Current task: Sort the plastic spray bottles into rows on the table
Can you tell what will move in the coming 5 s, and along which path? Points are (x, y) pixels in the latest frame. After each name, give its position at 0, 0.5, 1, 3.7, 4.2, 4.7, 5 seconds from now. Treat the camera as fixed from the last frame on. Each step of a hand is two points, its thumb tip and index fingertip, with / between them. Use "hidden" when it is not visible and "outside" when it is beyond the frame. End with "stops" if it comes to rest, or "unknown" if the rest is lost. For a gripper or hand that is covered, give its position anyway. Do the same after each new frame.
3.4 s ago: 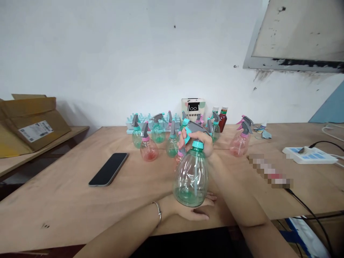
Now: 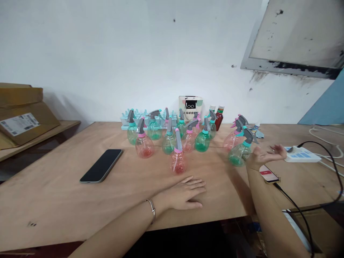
green spray bottle: (203, 139) (202, 139) (207, 148) (212, 153) (213, 137) (213, 137) (208, 138)
right hand: (251, 143)/(262, 136) (201, 129)/(212, 120) (210, 131)/(210, 129) (229, 129)/(225, 128) (215, 122)/(216, 124) (217, 126)/(234, 120) (200, 142)/(211, 129)

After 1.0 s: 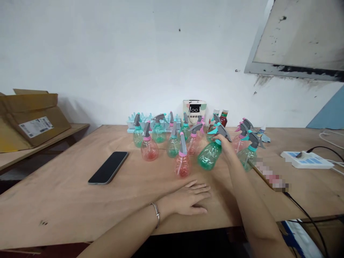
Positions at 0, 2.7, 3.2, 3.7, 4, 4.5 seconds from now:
green spray bottle: (211, 152) (218, 158) (218, 141) (218, 141) (214, 142) (214, 142)
right hand: (215, 135)/(214, 133) (234, 133)/(230, 132) (220, 126)/(220, 128) (221, 130)/(238, 124) (204, 146)/(216, 133) (175, 151)/(174, 140)

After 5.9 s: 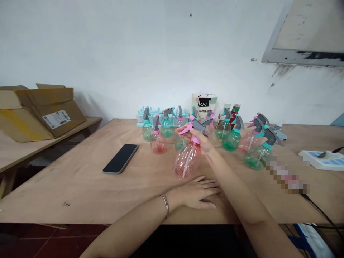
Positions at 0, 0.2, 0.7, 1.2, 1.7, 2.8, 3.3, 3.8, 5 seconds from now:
pink spray bottle: (188, 156) (188, 154) (188, 154) (189, 154) (220, 144) (241, 151) stops
pink spray bottle: (205, 136) (205, 136) (205, 136) (205, 136) (205, 136) (205, 136) (203, 139) (215, 155) (213, 184)
right hand: (190, 128)/(187, 132) (192, 127)/(191, 133) (192, 126)/(190, 133) (188, 129)/(188, 134) (213, 124)/(215, 125) (224, 137)/(233, 133) (199, 127)/(213, 121) (225, 136)/(220, 135) (211, 150)/(207, 155)

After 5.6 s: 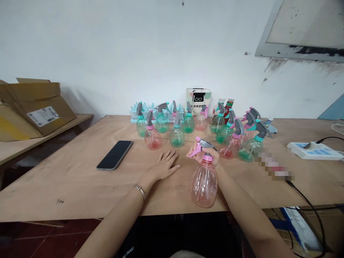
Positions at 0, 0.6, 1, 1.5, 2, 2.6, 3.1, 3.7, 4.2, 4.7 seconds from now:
pink spray bottle: (204, 181) (208, 171) (254, 163) (256, 163) stops
green spray bottle: (177, 135) (177, 135) (177, 135) (177, 135) (177, 135) (181, 137) (204, 167) (199, 174) (198, 175) (196, 173)
right hand: (203, 148)/(198, 152) (210, 145)/(204, 143) (266, 143)/(268, 144) (265, 149)/(267, 146) (210, 144)/(216, 135) (179, 122)/(178, 120) (205, 139)/(199, 137) (195, 145)/(192, 144) (194, 147)/(189, 144) (193, 146)/(189, 143)

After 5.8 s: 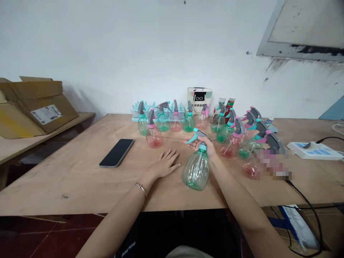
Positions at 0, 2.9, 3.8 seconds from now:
green spray bottle: (196, 166) (237, 161) (237, 161)
pink spray bottle: (154, 135) (176, 161) (179, 172)
left hand: (181, 164)/(179, 153) (175, 146)/(179, 138) (179, 152)/(182, 147)
right hand: (197, 138)/(195, 138) (192, 148)/(191, 150) (190, 149)/(189, 151)

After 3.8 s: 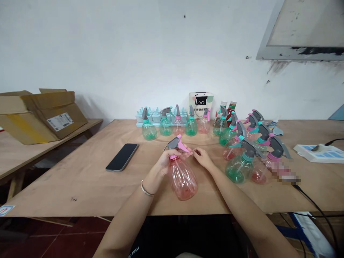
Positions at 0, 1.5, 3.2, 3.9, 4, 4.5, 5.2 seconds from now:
pink spray bottle: (182, 175) (184, 169) (207, 131) stops
green spray bottle: (148, 128) (148, 128) (147, 128) (157, 138) (165, 145) (183, 154) (196, 171)
left hand: (181, 156)/(184, 151) (181, 152)/(183, 147) (150, 134)/(141, 130) (163, 138)/(152, 132) (170, 147)/(160, 139) (189, 167)/(178, 149) (161, 148)/(148, 141)
right hand: (193, 152)/(192, 154) (190, 149)/(187, 155) (200, 136)/(211, 128) (187, 144)/(188, 138) (183, 143)/(186, 135) (179, 140)/(184, 133) (193, 145)/(187, 147)

